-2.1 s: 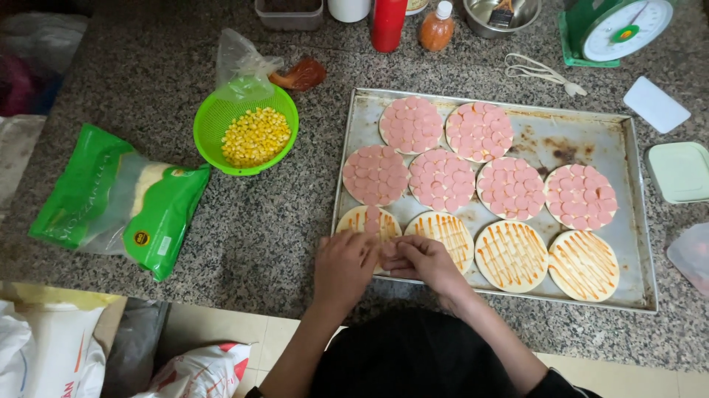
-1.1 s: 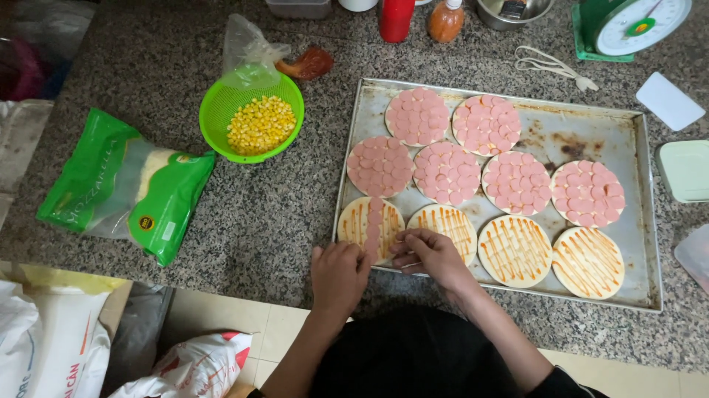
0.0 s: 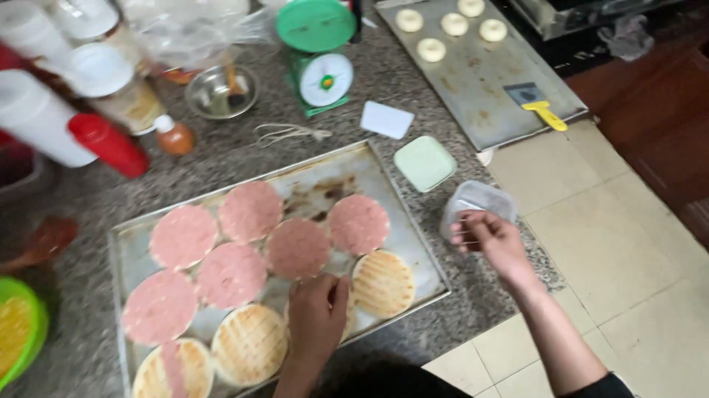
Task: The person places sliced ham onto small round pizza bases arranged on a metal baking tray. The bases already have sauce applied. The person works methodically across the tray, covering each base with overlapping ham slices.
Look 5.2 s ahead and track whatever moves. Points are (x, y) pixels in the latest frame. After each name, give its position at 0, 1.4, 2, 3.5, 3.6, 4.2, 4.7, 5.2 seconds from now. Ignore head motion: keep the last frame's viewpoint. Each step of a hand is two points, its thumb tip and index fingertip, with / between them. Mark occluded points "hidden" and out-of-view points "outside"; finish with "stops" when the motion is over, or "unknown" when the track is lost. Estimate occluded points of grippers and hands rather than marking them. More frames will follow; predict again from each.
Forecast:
clear plastic container: (480, 210) (472, 245) (472, 243) (462, 246) (463, 246) (462, 242) (462, 245) (466, 247)
handful of ham slices: (464, 229) (459, 256) (464, 251) (505, 232) (515, 232) (534, 261) (516, 262) (519, 259)
left hand: (346, 280)/(337, 301) (448, 222)/(445, 214) (452, 216)/(451, 207) (449, 213)/(446, 209) (447, 214)/(445, 210) (447, 228)/(438, 212) (482, 254)/(476, 260) (489, 243)/(486, 246)
right hand: (470, 220)/(458, 219) (458, 255)/(463, 260) (470, 245)/(463, 252) (515, 199)/(508, 228) (527, 195)/(523, 219) (535, 226)/(527, 244) (510, 239)/(512, 255) (524, 233)/(520, 251)

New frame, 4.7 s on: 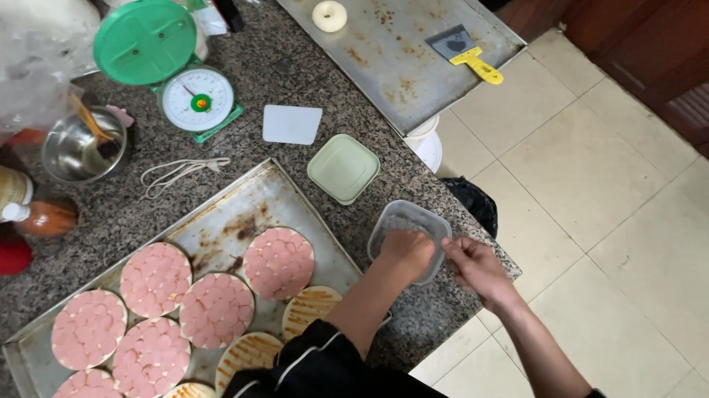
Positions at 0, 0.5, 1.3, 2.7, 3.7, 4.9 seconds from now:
clear plastic container: (409, 240) (412, 243) (425, 220) stops
handful of ham slices: (458, 261) (459, 260) (250, 347) outside outside outside
left hand: (425, 253)/(420, 261) (425, 247)/(424, 249) (234, 351)/(236, 351) outside outside outside
right hand: (444, 240)/(449, 259) (456, 233)/(455, 255) (240, 334)/(241, 338) outside outside outside

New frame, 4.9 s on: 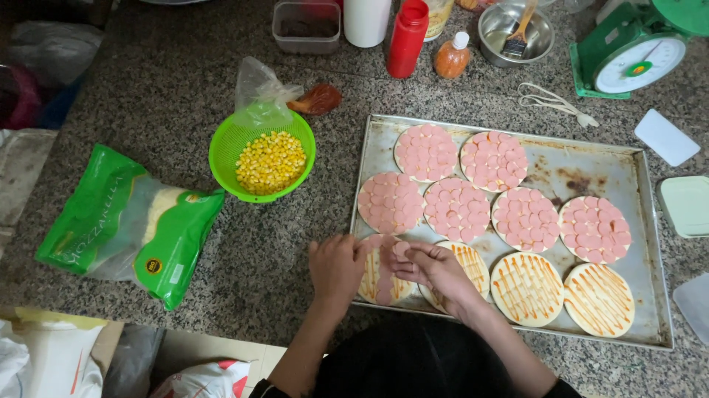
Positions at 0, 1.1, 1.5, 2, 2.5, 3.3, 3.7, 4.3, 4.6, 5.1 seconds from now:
handful of ham slices: (402, 254) (398, 259) (400, 261) (390, 262) (389, 271) (386, 271) (386, 276) (399, 273) (390, 276) (399, 280)
left hand: (364, 244)/(355, 254) (346, 253)/(344, 258) (354, 256)/(348, 266) (369, 258)/(363, 259) (342, 264)/(339, 266) (354, 264)/(348, 276) (359, 269)/(354, 272) (358, 277)/(351, 292) (363, 275)/(356, 287) (354, 281)/(353, 290)
right hand: (403, 249)/(393, 248) (397, 249)/(389, 254) (399, 258)/(392, 254) (389, 261)/(385, 257) (388, 268)/(380, 261) (392, 269)/(384, 268) (389, 271)/(379, 269) (398, 270)/(394, 271) (398, 273)/(386, 273) (407, 272)/(392, 270)

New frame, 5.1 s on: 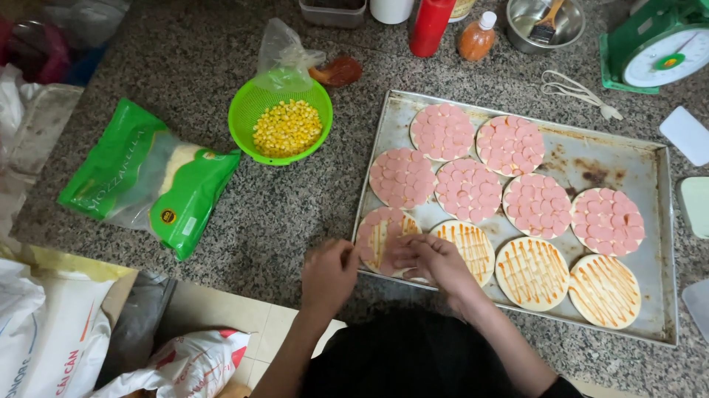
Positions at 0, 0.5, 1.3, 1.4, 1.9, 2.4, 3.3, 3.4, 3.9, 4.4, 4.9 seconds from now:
handful of ham slices: (404, 252) (414, 252) (422, 240) (422, 240) (402, 237) (416, 237) (422, 237) (415, 237) (416, 238) (417, 239) (406, 247)
left hand: (360, 249)/(358, 258) (375, 255)/(366, 270) (423, 239)/(415, 245) (421, 237)/(415, 238) (399, 221)/(394, 223) (371, 221)/(366, 223) (386, 222)/(377, 222) (397, 218)/(392, 221) (376, 231)/(372, 231) (383, 235)/(374, 242) (405, 233)/(400, 233)
right hand: (413, 244)/(399, 243) (420, 237)/(405, 237) (423, 225)/(414, 205) (421, 224)/(411, 206) (404, 228)/(396, 227) (415, 233)/(408, 226) (416, 230)/(413, 227) (414, 231)/(411, 228) (422, 232)/(412, 223) (420, 234)/(415, 232) (409, 240)/(400, 236)

